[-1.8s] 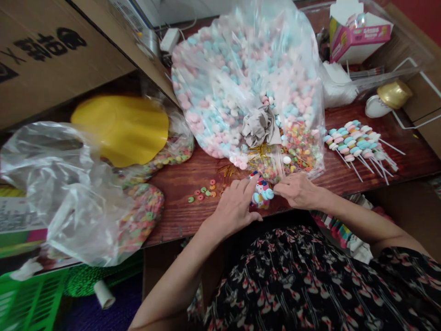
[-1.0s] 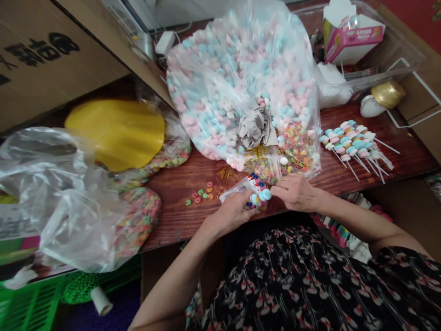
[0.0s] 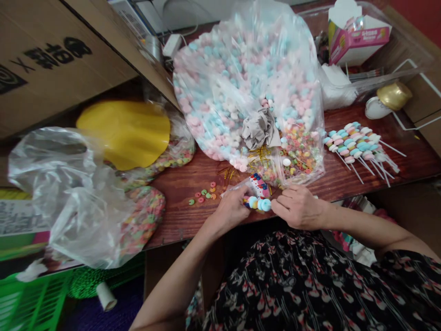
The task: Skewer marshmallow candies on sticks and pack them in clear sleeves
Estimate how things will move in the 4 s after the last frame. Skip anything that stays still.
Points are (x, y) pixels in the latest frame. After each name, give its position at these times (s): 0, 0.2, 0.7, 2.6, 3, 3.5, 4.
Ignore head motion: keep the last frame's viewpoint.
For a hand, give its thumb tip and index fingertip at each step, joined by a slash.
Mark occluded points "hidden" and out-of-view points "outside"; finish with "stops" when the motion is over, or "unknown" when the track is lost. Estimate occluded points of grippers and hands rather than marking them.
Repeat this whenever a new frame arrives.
pink and blue marshmallow skewer: (256, 203) (255, 202) (257, 205) (260, 208) (263, 203) (262, 202) (257, 174)
clear printed candy sleeve: (247, 202) (246, 201) (249, 208) hidden (257, 205) (258, 205) (243, 171)
left hand: (250, 206)/(252, 203) (247, 205)/(248, 205) (258, 214)/(257, 203) unknown
right hand: (277, 204)/(278, 206) (278, 206)/(279, 208) (279, 204)/(278, 205) (282, 200)/(277, 198) (288, 200)/(283, 199) (281, 197)/(278, 202) (282, 183)/(278, 184)

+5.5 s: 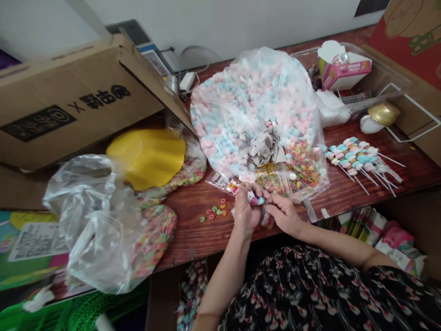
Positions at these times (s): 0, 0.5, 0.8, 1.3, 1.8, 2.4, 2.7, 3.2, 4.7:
pink and blue marshmallow skewer: (248, 195) (241, 199) (246, 198) (242, 197) (245, 187) (274, 190) (272, 215) hidden (254, 196)
clear printed candy sleeve: (234, 188) (229, 195) (236, 193) (236, 194) (242, 186) (275, 186) (272, 215) hidden (257, 196)
left hand: (242, 185)/(251, 192) (222, 183)/(226, 198) (236, 185)/(239, 195) (229, 180)/(234, 192) (264, 188)/(269, 190) (277, 212)/(278, 225) (280, 222)/(276, 232) (270, 214)/(273, 219) (261, 201)/(262, 198)
right hand: (266, 204)/(270, 212) (270, 208)/(264, 208) (266, 210)/(271, 222) (271, 210)/(264, 207) (266, 199)/(269, 209) (277, 206)/(263, 207) unknown

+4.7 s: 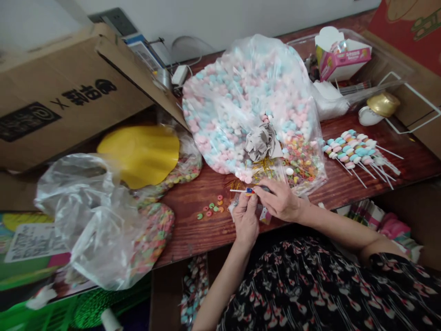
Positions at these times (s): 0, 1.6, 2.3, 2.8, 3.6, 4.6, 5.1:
pink and blue marshmallow skewer: (249, 192) (255, 229) (232, 232) (217, 234) (235, 223) (260, 215) (258, 213)
clear printed candy sleeve: (252, 193) (254, 232) (231, 235) (217, 236) (235, 227) (259, 218) (257, 216)
gold twist tie: hidden hidden hidden hidden (244, 197) (271, 193) (262, 195)
left hand: (256, 197)/(257, 194) (266, 209)/(267, 218) (250, 222)/(256, 223) (221, 218)/(225, 221) (235, 207)/(242, 204) (265, 197)/(267, 200) unknown
right hand: (261, 199)/(252, 192) (270, 208)/(263, 207) (255, 214)/(258, 215) (244, 192)/(247, 192) (249, 196)/(250, 201) (278, 194)/(272, 196) (270, 200)/(265, 200)

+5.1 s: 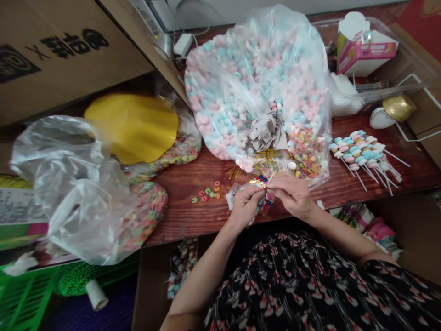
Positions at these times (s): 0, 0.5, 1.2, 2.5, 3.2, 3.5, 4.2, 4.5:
pink and blue marshmallow skewer: (258, 204) (255, 209) (262, 196) (256, 213) (251, 188) (254, 191) hidden hidden
clear printed candy sleeve: (256, 207) (254, 212) (261, 198) (250, 207) (249, 183) (254, 191) hidden hidden
gold twist tie: (263, 186) (261, 191) (267, 191) (264, 222) (259, 182) hidden hidden hidden
right hand: (272, 192)/(266, 191) (266, 192)/(256, 194) (266, 198)/(268, 198) (267, 219)/(269, 219) (260, 187)/(264, 191) (246, 199)/(254, 204) (267, 212)/(265, 218) (291, 201)/(288, 205)

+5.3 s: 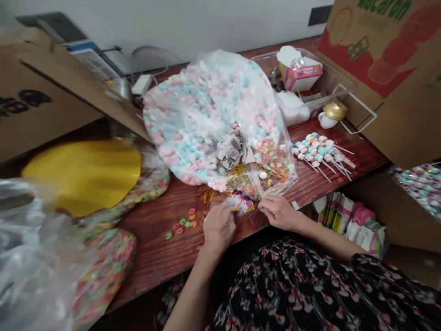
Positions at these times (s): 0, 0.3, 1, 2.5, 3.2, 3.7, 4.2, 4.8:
white and blue marshmallow skewer: hidden hidden (339, 140) (229, 189) (267, 200) (270, 194) (267, 201) (258, 204)
left hand: (230, 211)/(235, 209) (230, 212)/(235, 210) (234, 211)/(237, 207) (239, 213)/(237, 216) stops
right hand: (264, 208)/(260, 212) (301, 174)/(296, 174) (347, 145)/(345, 148) (255, 201)/(252, 204) (295, 197)/(288, 199) (301, 197)/(291, 195) (296, 199)/(287, 199) (281, 198)/(278, 199)

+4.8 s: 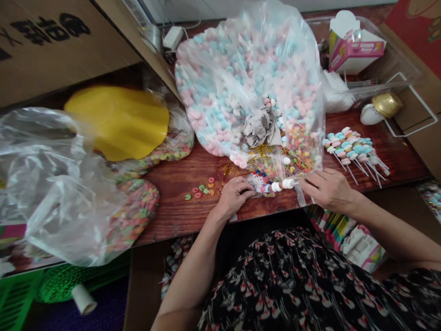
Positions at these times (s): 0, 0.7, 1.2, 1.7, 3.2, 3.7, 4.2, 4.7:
white and blue marshmallow skewer: (278, 187) (272, 183) (273, 196) (270, 193) (268, 193) (271, 194) (268, 202) (260, 199)
clear printed candy sleeve: (255, 185) (255, 185) (264, 202) (263, 197) (259, 200) (265, 204) (264, 206) (257, 199)
left hand: (255, 192)/(254, 193) (263, 192)/(264, 186) (276, 217)/(272, 206) (271, 203)/(272, 194) (265, 209)/(269, 200) (272, 216)/(278, 184) (276, 220)/(280, 177) (266, 209)/(265, 205)
right hand: (305, 186)/(299, 187) (305, 185)/(292, 184) (300, 181)/(295, 184) (297, 185)/(293, 189) (297, 184)/(290, 185) (294, 180)/(290, 184) (287, 195)/(280, 198) (276, 200)/(272, 203)

